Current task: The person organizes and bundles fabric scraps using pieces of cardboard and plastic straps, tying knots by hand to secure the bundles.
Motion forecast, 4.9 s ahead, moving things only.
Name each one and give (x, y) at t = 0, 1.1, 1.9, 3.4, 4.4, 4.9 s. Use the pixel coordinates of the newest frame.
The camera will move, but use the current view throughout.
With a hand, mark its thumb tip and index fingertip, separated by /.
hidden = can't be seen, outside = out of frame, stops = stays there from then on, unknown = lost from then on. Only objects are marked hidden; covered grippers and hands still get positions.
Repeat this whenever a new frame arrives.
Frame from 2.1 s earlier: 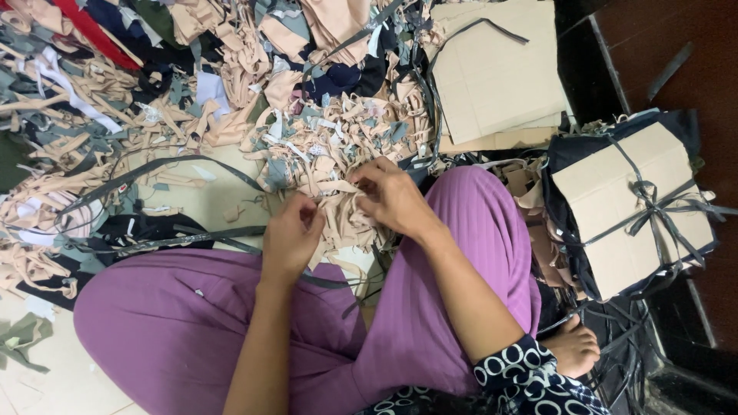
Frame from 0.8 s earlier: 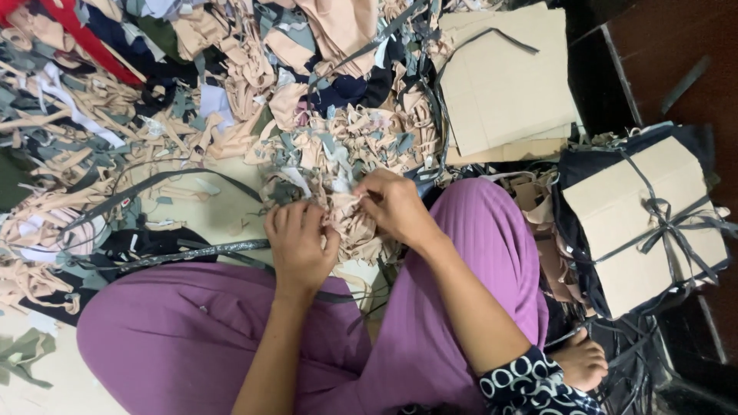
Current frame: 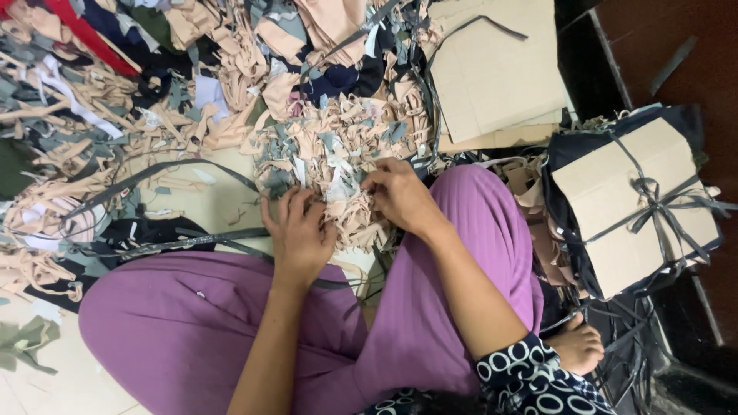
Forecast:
bunch of small beige and grey fabric scraps: (334, 184) (338, 196) (339, 179) (337, 185) (327, 170) (325, 167)
left hand: (327, 222)/(322, 209) (322, 233)/(321, 210) (337, 220)/(337, 194) (325, 222)/(316, 211) (300, 121)/(290, 102) (304, 116)/(299, 107)
right hand: (370, 200)/(363, 190) (386, 190)/(377, 174) (371, 171)/(372, 155) (361, 203)/(355, 194) (341, 105)/(339, 106) (323, 110)/(317, 104)

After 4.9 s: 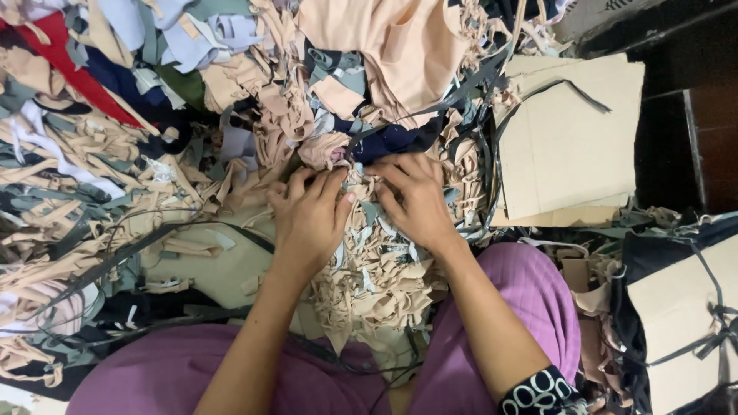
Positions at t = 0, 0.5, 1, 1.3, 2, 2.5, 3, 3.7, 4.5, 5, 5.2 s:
bunch of small beige and grey fabric scraps: (369, 256) (353, 256) (355, 262) (357, 263) (354, 262) (366, 272) (368, 284) (376, 287) (366, 277) (376, 291) (373, 275)
left hand: (351, 196)/(343, 177) (279, 181)/(295, 166) (257, 197)/(265, 197) (242, 195)/(245, 203) (238, 198)/(242, 192) (296, 222)/(283, 212) (340, 307)/(335, 290) (344, 304)/(342, 285) (342, 335)/(325, 316) (363, 345)/(353, 327) (361, 340)/(362, 326)
right hand: (374, 188)/(366, 178) (363, 195)/(354, 185) (364, 196)/(356, 187) (365, 196)/(356, 186) (364, 197)/(354, 187) (405, 237)/(399, 210) (394, 305)/(392, 283) (372, 294)/(369, 287) (398, 320)/(389, 305) (392, 345)/(383, 327) (401, 327)/(394, 314)

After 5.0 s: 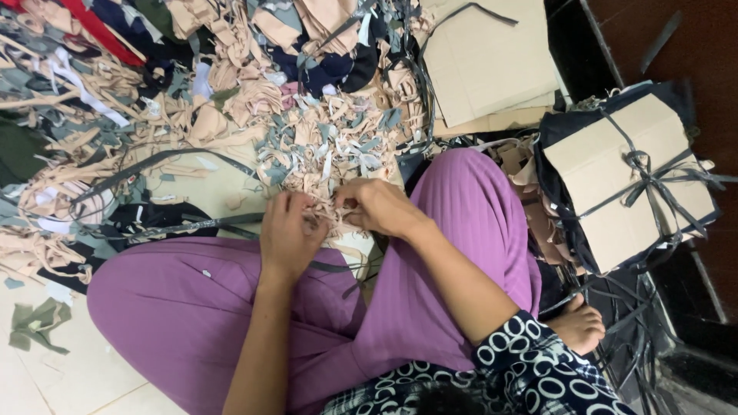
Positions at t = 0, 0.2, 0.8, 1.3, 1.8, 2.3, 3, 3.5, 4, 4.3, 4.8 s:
large beige fabric piece: (325, 16) (325, 16) (325, 16) (325, 16) (325, 16) (325, 16) outside outside outside outside (311, 52)
bunch of small beige and grey fabric scraps: (325, 171) (327, 166) (333, 163) (331, 162) (324, 153) (331, 147) (342, 181) stops
left hand: (327, 228)/(313, 206) (327, 231)/(325, 214) (358, 228)/(356, 208) (364, 206)/(361, 209) (368, 207)/(356, 183) (372, 200)/(363, 168) (310, 11)/outside outside outside outside outside
right hand: (350, 223)/(340, 210) (361, 217)/(355, 208) (382, 217)/(392, 205) (385, 200)/(390, 195) (365, 175)/(358, 151) (371, 97)/(353, 93) outside outside outside (431, 103)/(421, 95) (368, 143)/(363, 79)

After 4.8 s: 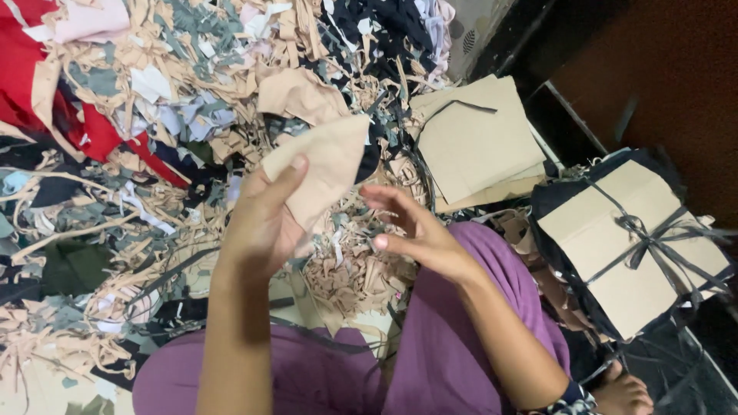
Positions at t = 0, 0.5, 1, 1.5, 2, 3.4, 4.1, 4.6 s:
large beige fabric piece: (319, 171) (331, 204) (342, 236) (343, 230) (343, 233) (319, 259) stops
left hand: (303, 157)/(318, 141) (321, 203)/(337, 201) (305, 202)/(332, 205) (353, 262)/(364, 219) (334, 248)/(338, 213) (330, 291)/(334, 296) (317, 299)/(318, 301) (317, 301)/(316, 297)
right hand: (366, 247)/(361, 193) (356, 253)/(374, 232) (380, 247)/(386, 234) (377, 236)/(371, 159) (372, 229)/(372, 193) (296, 219)/(292, 211) (297, 256)/(284, 232) (298, 255)/(285, 231)

